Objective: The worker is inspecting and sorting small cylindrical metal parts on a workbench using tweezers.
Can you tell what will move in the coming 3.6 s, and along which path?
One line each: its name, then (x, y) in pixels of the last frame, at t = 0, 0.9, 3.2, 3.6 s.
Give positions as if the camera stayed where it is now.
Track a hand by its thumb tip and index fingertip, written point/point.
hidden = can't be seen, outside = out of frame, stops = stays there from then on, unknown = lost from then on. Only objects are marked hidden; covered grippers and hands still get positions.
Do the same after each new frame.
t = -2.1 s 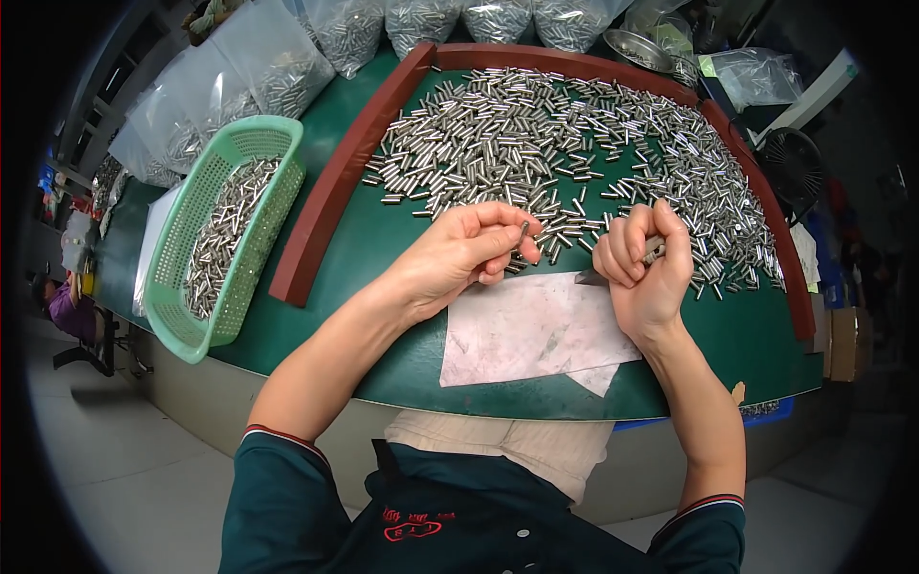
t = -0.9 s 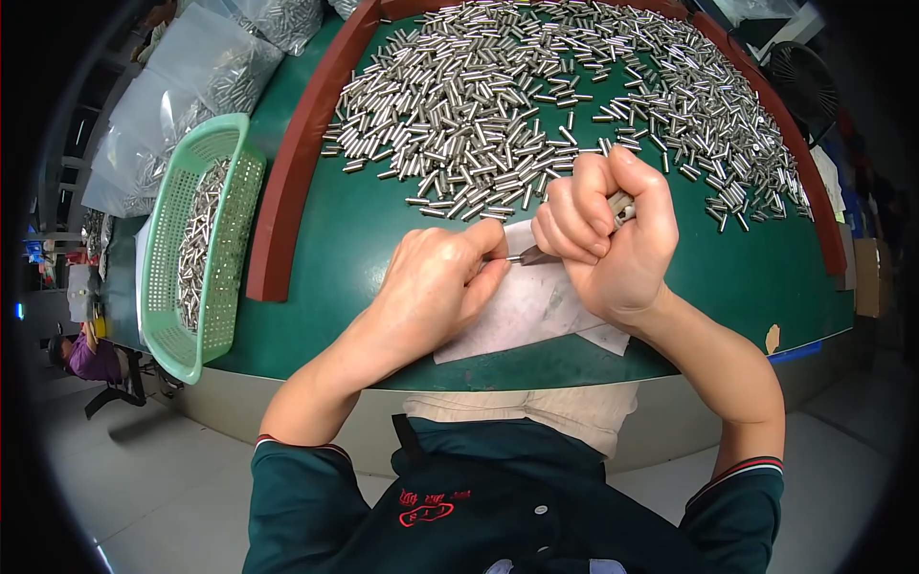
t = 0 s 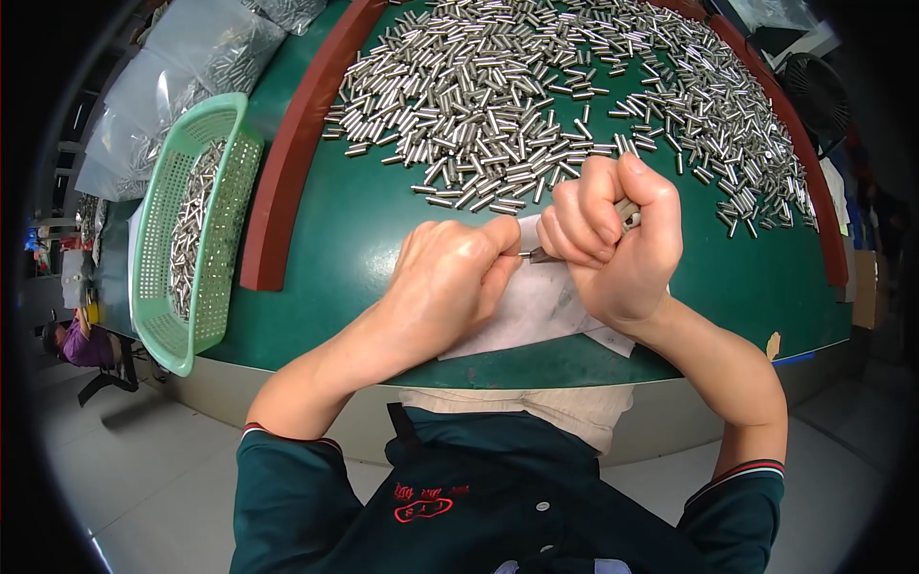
small metal blade tool: (547, 254) (621, 193) (623, 209) (622, 209)
left hand: (505, 260)/(496, 261) (400, 142)/(409, 167) (453, 161)/(474, 160) (446, 153)/(480, 152)
right hand: (620, 150)/(616, 233) (679, 98)/(678, 165) (672, 102)/(670, 172) (673, 102)/(672, 171)

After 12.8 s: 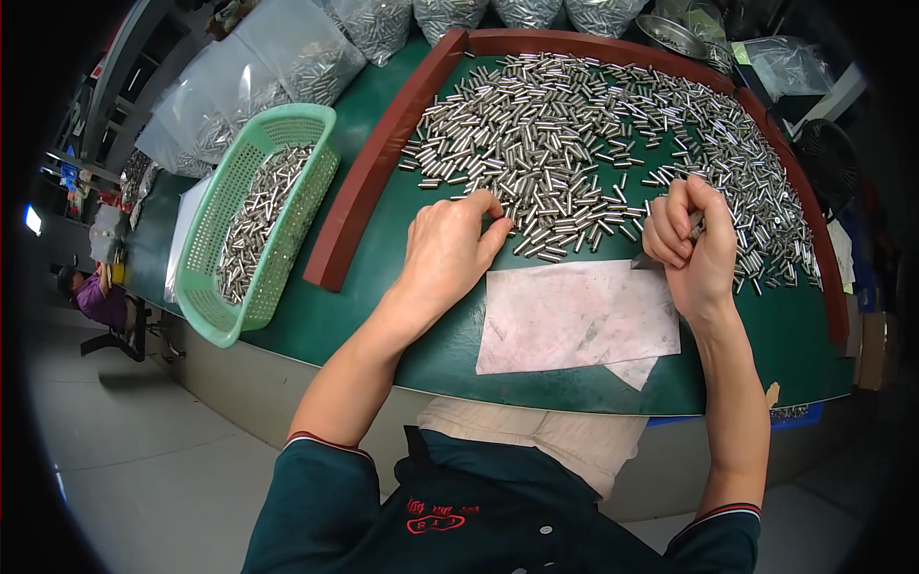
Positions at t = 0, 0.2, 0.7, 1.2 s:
left hand: (502, 224)/(490, 221) (503, 222)/(493, 217) (493, 220)/(487, 218) (478, 181)/(475, 193)

